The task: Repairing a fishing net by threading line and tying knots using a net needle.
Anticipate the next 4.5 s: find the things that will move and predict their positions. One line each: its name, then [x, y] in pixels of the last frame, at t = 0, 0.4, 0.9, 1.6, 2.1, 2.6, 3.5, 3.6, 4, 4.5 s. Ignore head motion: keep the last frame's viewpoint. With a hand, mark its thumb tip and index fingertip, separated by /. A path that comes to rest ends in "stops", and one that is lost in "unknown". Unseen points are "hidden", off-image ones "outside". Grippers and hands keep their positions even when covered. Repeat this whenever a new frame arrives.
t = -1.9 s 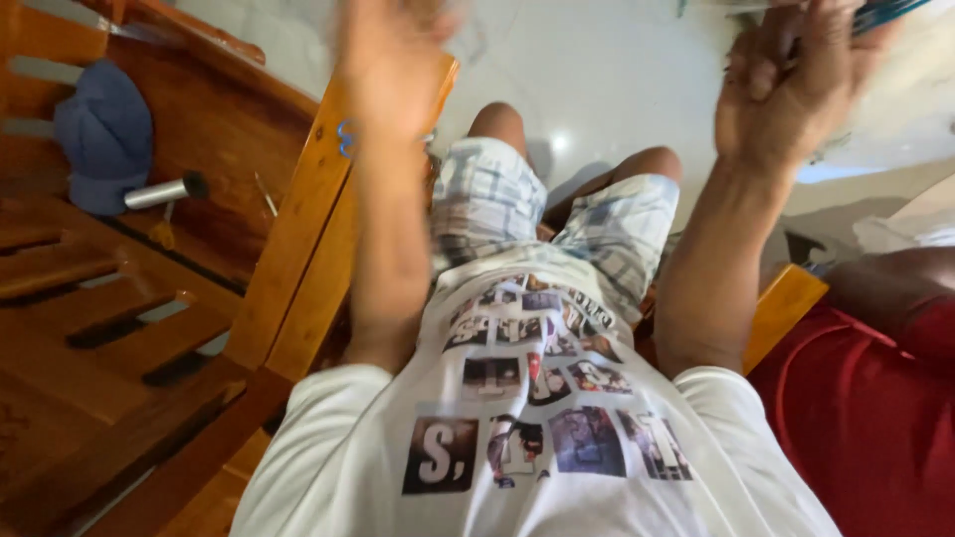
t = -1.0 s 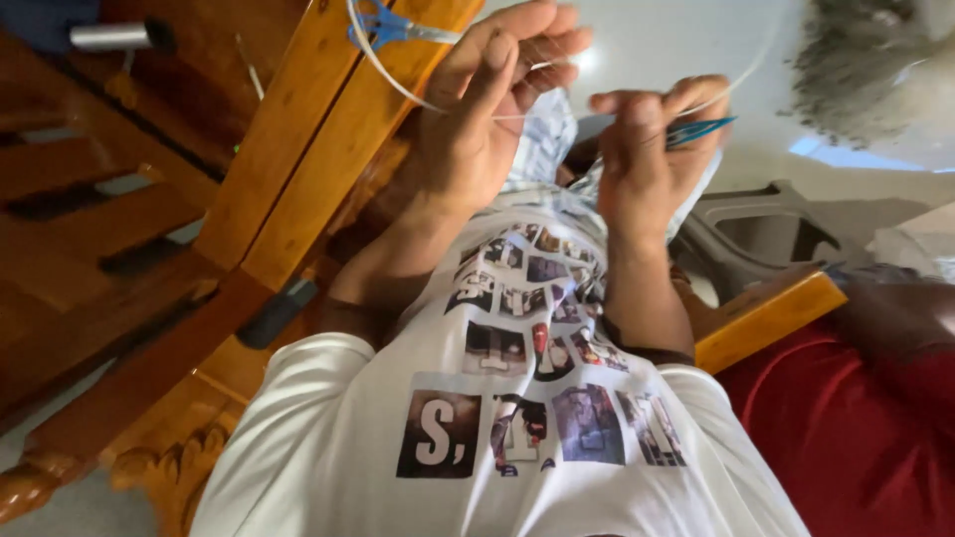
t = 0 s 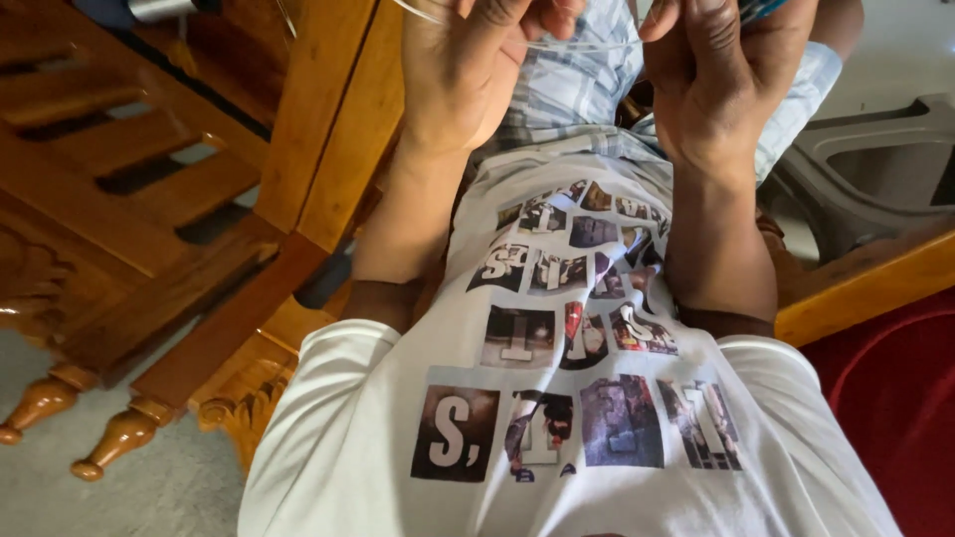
blue net needle: [758, 7] [784, 3] [781, 21] hidden hidden hidden hidden hidden [577, 85] [495, 283]
clear nylon fishing net with white edge line: [537, 45] [541, 35] [501, 49] [486, 111] [485, 95] [517, 82] [442, 88] [447, 92] [458, 109] [457, 107]
left hand: outside outside [599, 43]/outside [581, 104]/[576, 53] [571, 109]/[596, 36] [584, 106]/[600, 17] [502, 42]/[514, 62] [501, 41]/[516, 64] [511, 63]/[523, 73] [510, 58]/[512, 78]
right hand: outside outside outside [699, 25]/[662, 66] [691, 10]/[661, 57] [605, 190]/[611, 128] [708, 15]/[723, 70] [682, 26]/[704, 17] [576, 62]/[600, 64] [474, 307]/[477, 326]

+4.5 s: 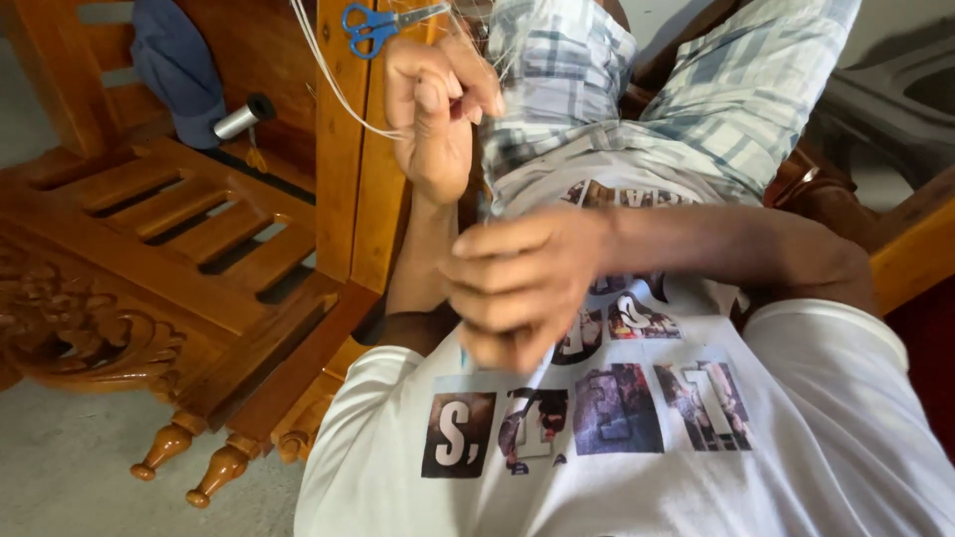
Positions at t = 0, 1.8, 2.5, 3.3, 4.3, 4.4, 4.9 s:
blue net needle: [477, 283] hidden [526, 227] [407, 70] [351, 22] [360, 23] hidden
clear nylon fishing net with white edge line: [406, 136] [392, 103] [407, 122] [339, 114] [366, 115] [369, 118] [373, 126]
left hand: [434, 84]/[452, 99] [458, 75]/[402, 41] [461, 112]/[408, 83] [401, 107]/[323, 27] [410, 122]/[336, 24] [413, 124]/[346, 24] [425, 124]/[381, 32]

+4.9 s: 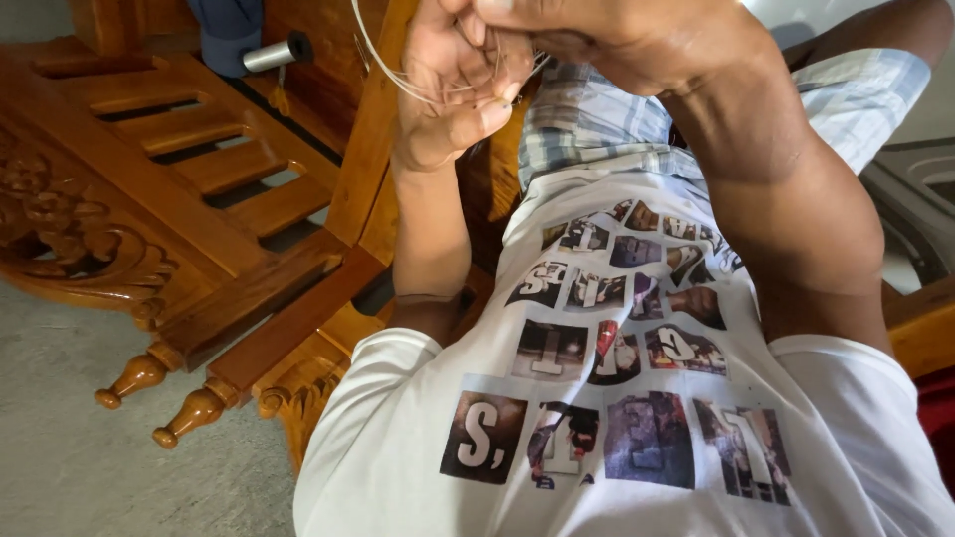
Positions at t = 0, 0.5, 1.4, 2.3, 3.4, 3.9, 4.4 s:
blue net needle: hidden hidden hidden [552, 258] hidden [491, 86] [561, 163]
clear nylon fishing net with white edge line: [448, 98] [454, 88] [452, 92] [424, 129] [428, 120] [371, 84] [380, 61]
left hand: [498, 109]/[485, 4] [507, 98]/[476, 37] [509, 98]/[479, 43] [467, 140]/[418, 98] [463, 134]/[404, 104] [444, 114]/[360, 72] [425, 74]/[360, 63]
right hand: [491, 14]/[470, 40] [515, 4]/[499, 35] [515, 6]/[574, 22] [536, 190]/[497, 192] unknown

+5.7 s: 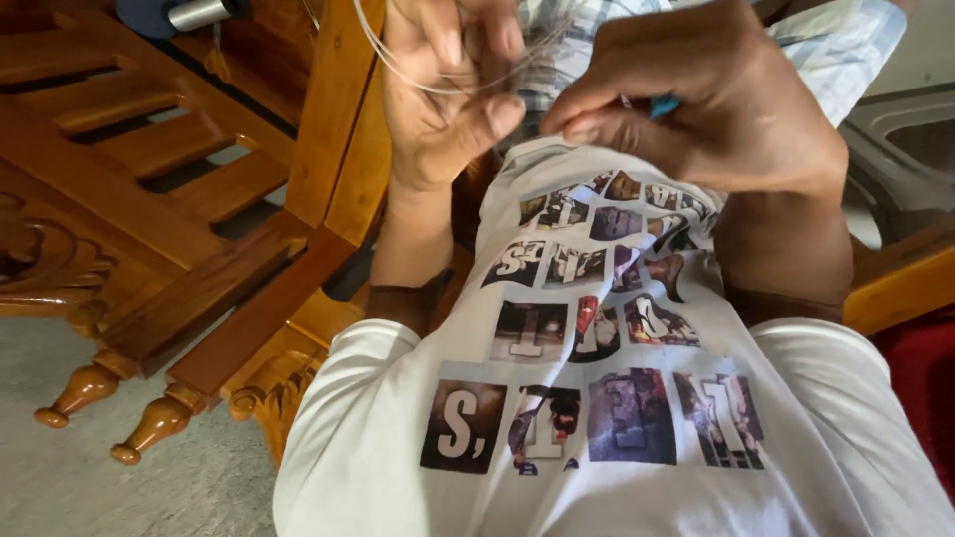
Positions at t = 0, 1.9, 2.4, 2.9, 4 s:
blue net needle: [657, 106] hidden hidden hidden [918, 0]
clear nylon fishing net with white edge line: [463, 90] [438, 90] [436, 111] [443, 67] [697, 44]
left hand: [518, 105]/[454, 56] [505, 59]/[507, 47] [512, 92]/[518, 91] [506, 47]/[508, 32] outside

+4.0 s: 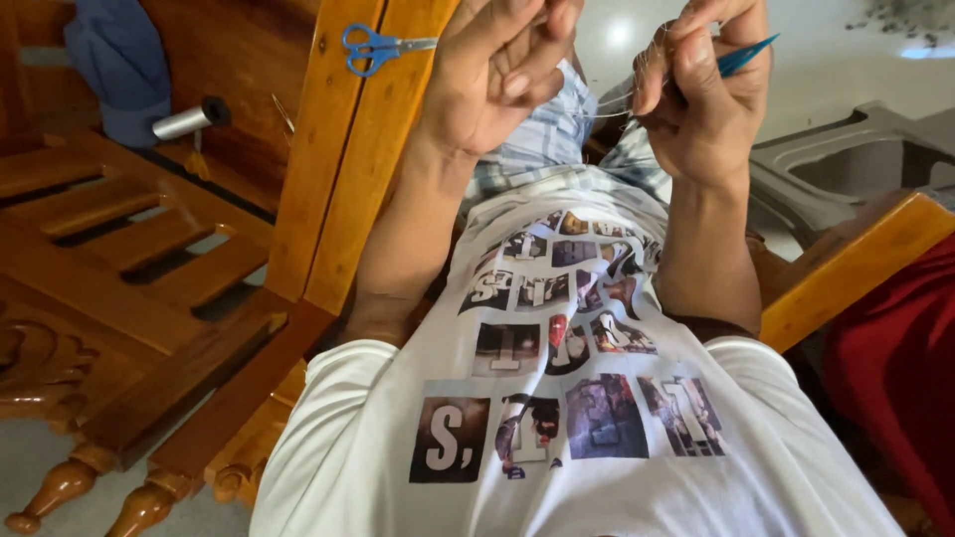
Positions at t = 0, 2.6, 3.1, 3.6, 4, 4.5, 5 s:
blue net needle: [731, 63] hidden hidden hidden [735, 148] [621, 155] [614, 151]
clear nylon fishing net with white edge line: [589, 104] [448, 125] [511, 142] [461, 107] [461, 114] [473, 144] [467, 145]
left hand: [539, 1]/[554, 24] [491, 150]/[449, 101] [496, 159]/[423, 95] [520, 145]/[474, 131] [529, 163]/[490, 139] [529, 155]/[492, 152] [532, 151]/[487, 150]

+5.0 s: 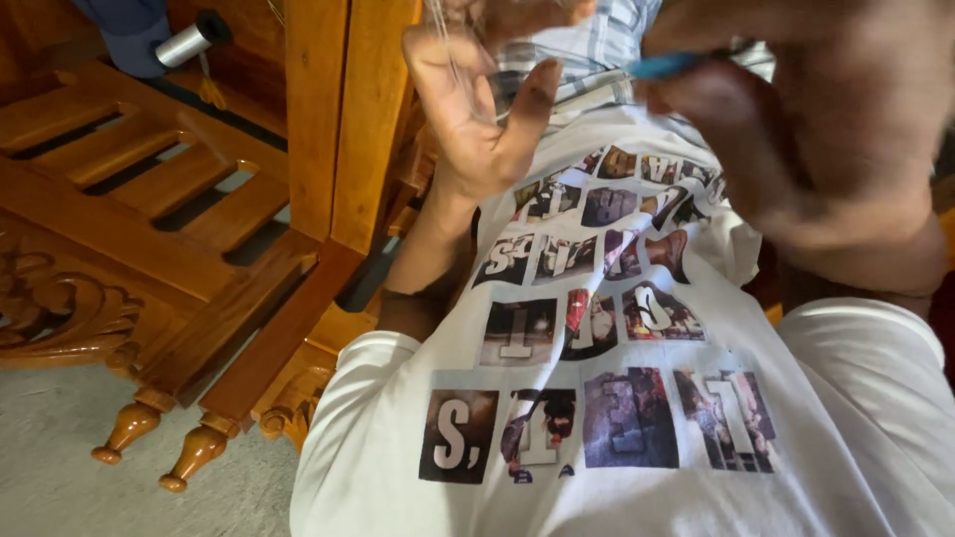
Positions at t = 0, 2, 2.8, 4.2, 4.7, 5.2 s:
blue net needle: [668, 64] [513, 8] hidden [547, 37] [486, 139] hidden
clear nylon fishing net with white edge line: [460, 67] [433, 70] [397, 37] [408, 53] [401, 42] [366, 39]
left hand: [552, 66]/[485, 73] [523, 87]/[464, 74] [499, 84]/[432, 84] [476, 76]/[431, 84] [481, 99]/[431, 83] [436, 49]/[392, 65]
right hand: [662, 72]/[655, 71] [561, 29]/outside [482, 275]/[483, 311] outside/[604, 8] [491, 120]/[494, 84] [539, 143]/[589, 62]

